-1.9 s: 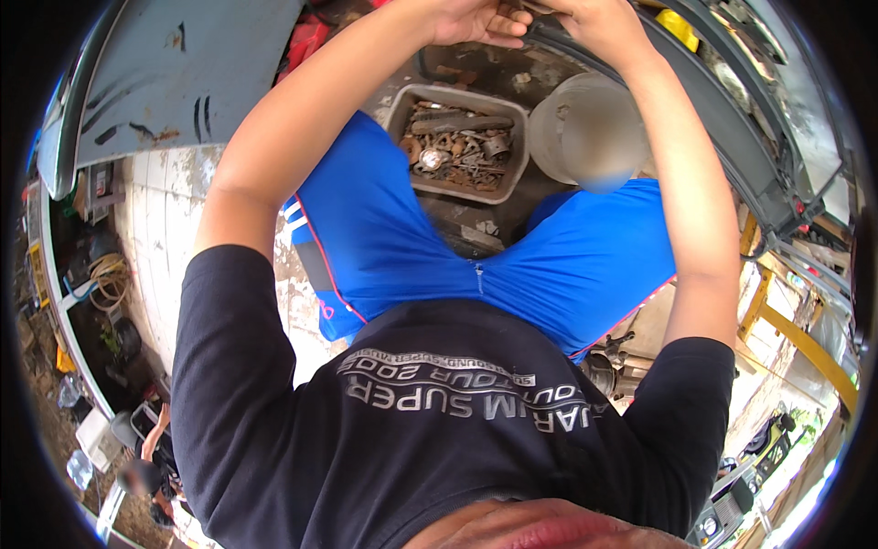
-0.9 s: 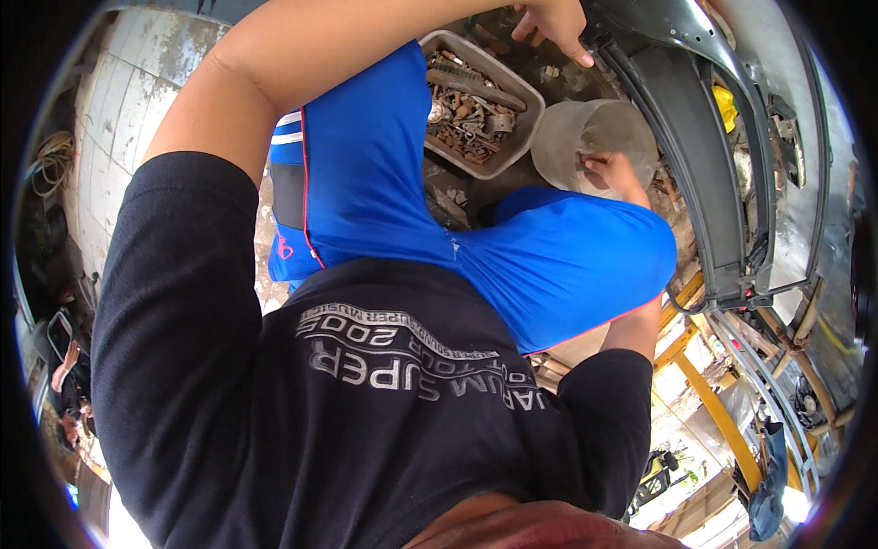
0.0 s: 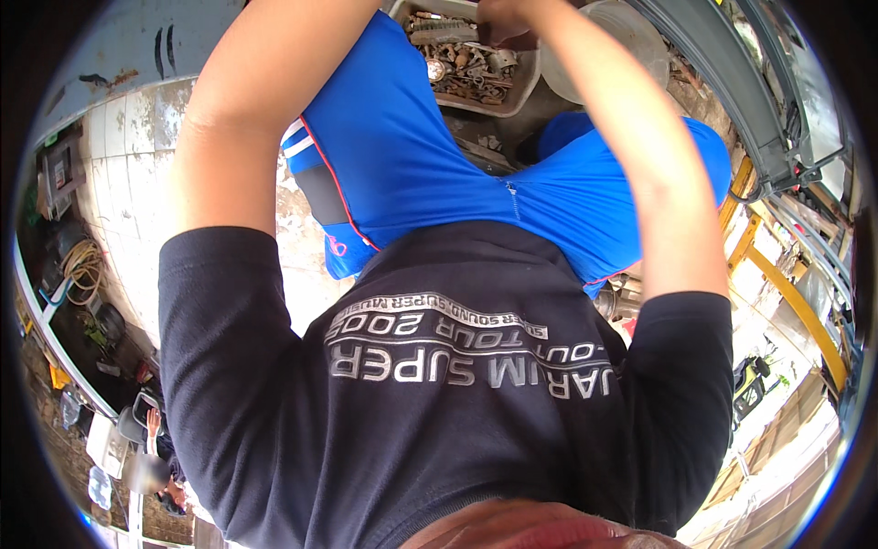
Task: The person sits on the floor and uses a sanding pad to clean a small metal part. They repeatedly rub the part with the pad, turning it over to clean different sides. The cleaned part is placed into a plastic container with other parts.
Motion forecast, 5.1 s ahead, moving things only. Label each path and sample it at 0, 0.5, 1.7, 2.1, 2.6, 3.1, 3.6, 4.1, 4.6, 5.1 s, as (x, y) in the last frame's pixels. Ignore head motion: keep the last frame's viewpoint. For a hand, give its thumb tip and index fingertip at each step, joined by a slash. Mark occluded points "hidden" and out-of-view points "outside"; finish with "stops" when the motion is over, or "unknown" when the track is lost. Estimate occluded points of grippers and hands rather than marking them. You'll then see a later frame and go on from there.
right hand: (504, 45)/(505, 42) (472, 98)/(470, 97) outside unknown

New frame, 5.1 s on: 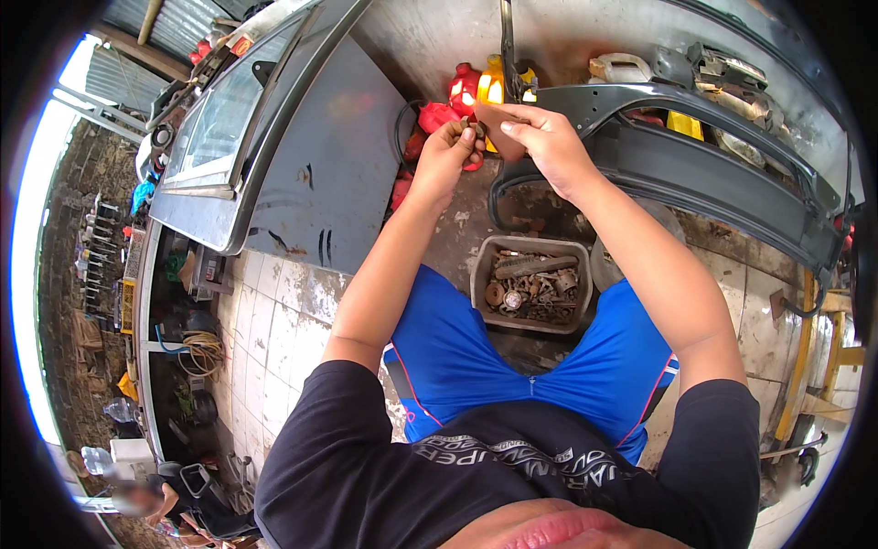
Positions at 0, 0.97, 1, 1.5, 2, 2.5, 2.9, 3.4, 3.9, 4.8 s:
reddish-brown sandpaper piece: (499, 133) (504, 150) (505, 150) (502, 145) (506, 151) (518, 133) (536, 121) (519, 149) (523, 151) (519, 143)
rusty metal washer: (475, 128) (477, 132) (476, 131) (475, 129) (478, 129) (473, 127) (468, 117) (491, 143) (501, 140) (501, 143)
left hand: (471, 127)/(479, 131) (475, 133)/(481, 137) (474, 132)/(481, 136) (473, 128)/(480, 132) (475, 129)/(482, 131) (470, 125)/(475, 129) (468, 117)/(476, 119) (482, 138)/(486, 130) (493, 146)/(489, 120) (494, 133)/(498, 147)
right hand: (504, 126)/(484, 109) (503, 135)/(487, 115) (502, 135)/(486, 116) (506, 127)/(487, 112) (505, 131)/(487, 113) (521, 114)/(505, 104) (535, 113)/(534, 85) (507, 130)/(500, 124) (503, 130)/(501, 126) (506, 135)/(506, 119)

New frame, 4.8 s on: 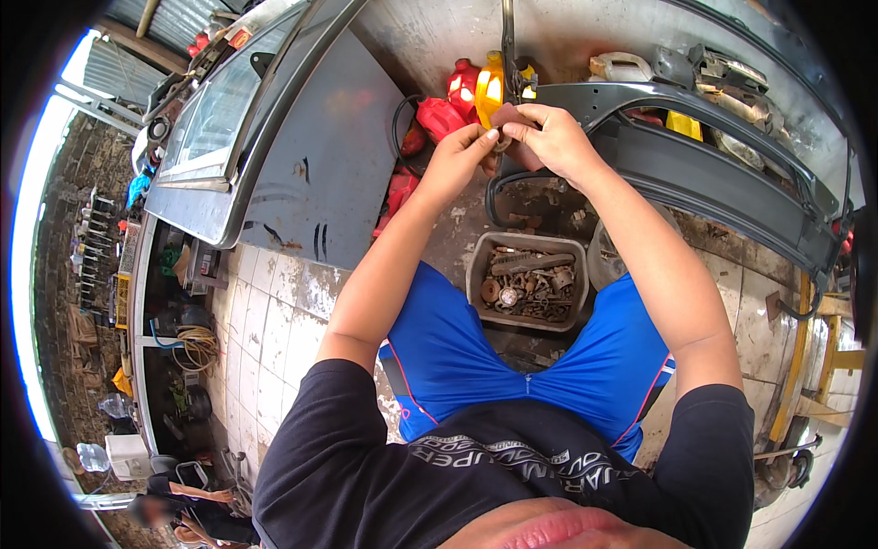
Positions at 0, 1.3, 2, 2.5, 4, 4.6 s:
reddish-brown sandpaper piece: (519, 140) (516, 142) (514, 145) (521, 151) stops
rusty metal washer: (501, 140) (493, 128) (496, 134) (497, 130) (500, 134) (488, 125)
left hand: (493, 130)/(497, 144) (490, 123)/(490, 137) (486, 122)/(488, 135) (493, 126)/(494, 137) (496, 130)/(502, 141) (477, 119)/(487, 131)

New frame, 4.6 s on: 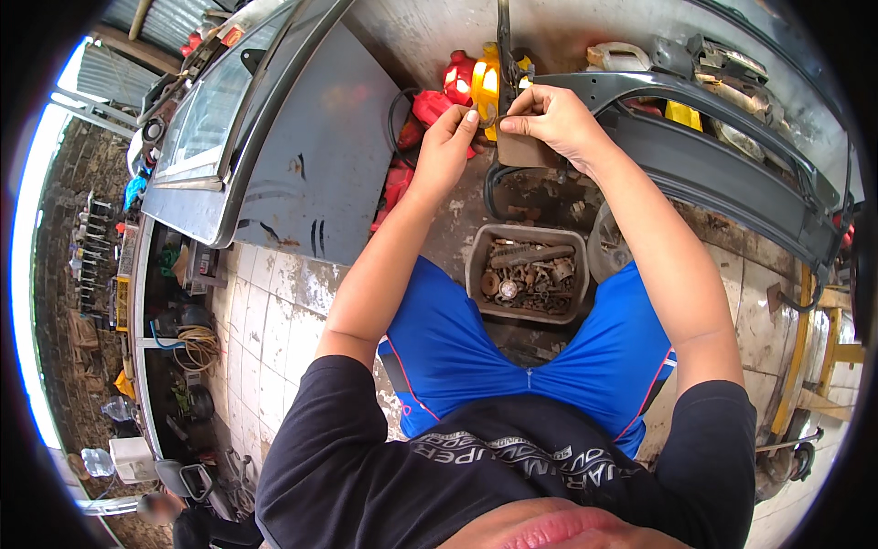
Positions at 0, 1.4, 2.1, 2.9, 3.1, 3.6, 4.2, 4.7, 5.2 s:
reddish-brown sandpaper piece: (524, 145) (518, 144) (520, 154) (521, 149) (543, 117) (536, 129) (509, 121) (520, 103) (516, 119)
rusty metal washer: (486, 117) (494, 118) (499, 121) (496, 119) (491, 115) (519, 121) (499, 108) (506, 107) (506, 111)
left hand: (474, 111)/(485, 123) (493, 119)/(489, 136) (490, 118)/(493, 130) (492, 119)/(495, 132) (482, 113)/(493, 124) (515, 125)/(521, 130) (493, 114)/(490, 112) (503, 117)/(498, 114) (502, 118)/(498, 112)
right hand: (503, 129)/(507, 120) (498, 120)/(499, 126) (497, 122)/(492, 105) (499, 119)/(499, 93) (536, 86)/(540, 75) (519, 94)/(526, 104) (509, 111)/(504, 101) (520, 108)/(521, 91) (512, 116)/(513, 100)

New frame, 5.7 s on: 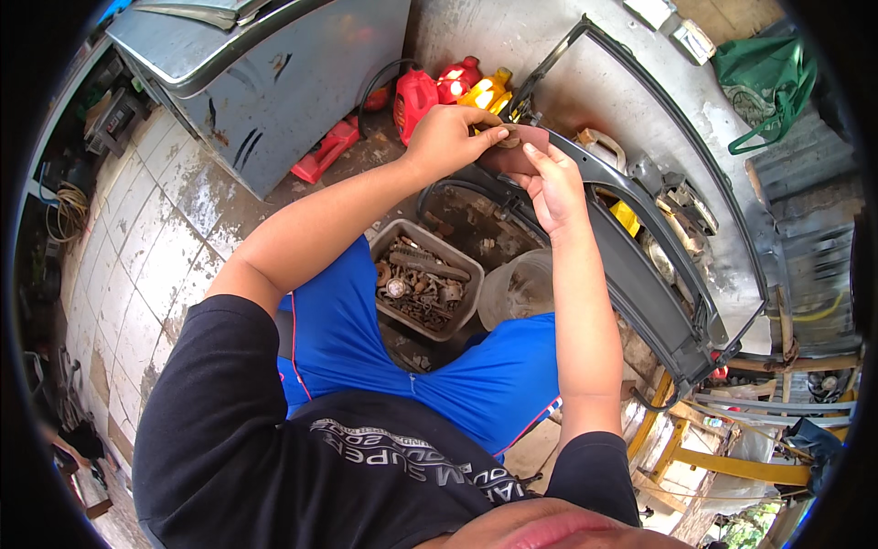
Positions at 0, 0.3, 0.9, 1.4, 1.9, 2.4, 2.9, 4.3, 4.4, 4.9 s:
rusty metal washer: (509, 137) (507, 132) (500, 139) (498, 133) (502, 132) (494, 128) (492, 130) (502, 127) (507, 138) (508, 140)
left hand: (506, 133)/(499, 125) (502, 129)/(495, 122) (498, 132)/(493, 124) (492, 124)/(491, 119) (491, 126)/(490, 119) (487, 120)/(485, 111) (485, 117)/(484, 107) (501, 125)/(494, 113) stops
right hand: (531, 144)/(520, 132) (537, 141)/(525, 129) (534, 141)/(523, 131) (529, 140)/(515, 129) (531, 137)/(517, 127) (518, 138)/(504, 130) (513, 140)/(499, 130) (532, 137)/(510, 126) (531, 138)/(508, 127) (538, 137)/(516, 125)

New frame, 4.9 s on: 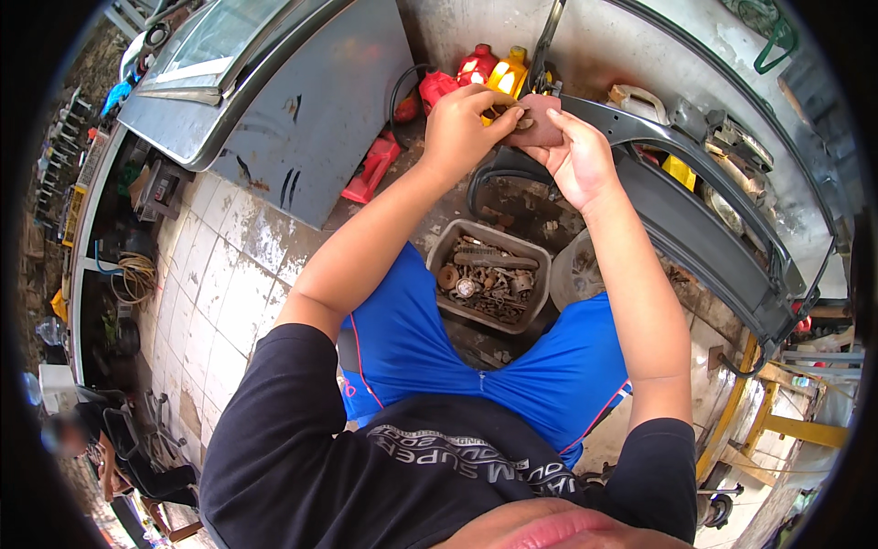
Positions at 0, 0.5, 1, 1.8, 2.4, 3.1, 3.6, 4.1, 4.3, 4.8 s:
right hand: (553, 108)/(529, 102) (549, 110)/(527, 102) (529, 123)/(522, 113) (547, 110)/(523, 108) stops

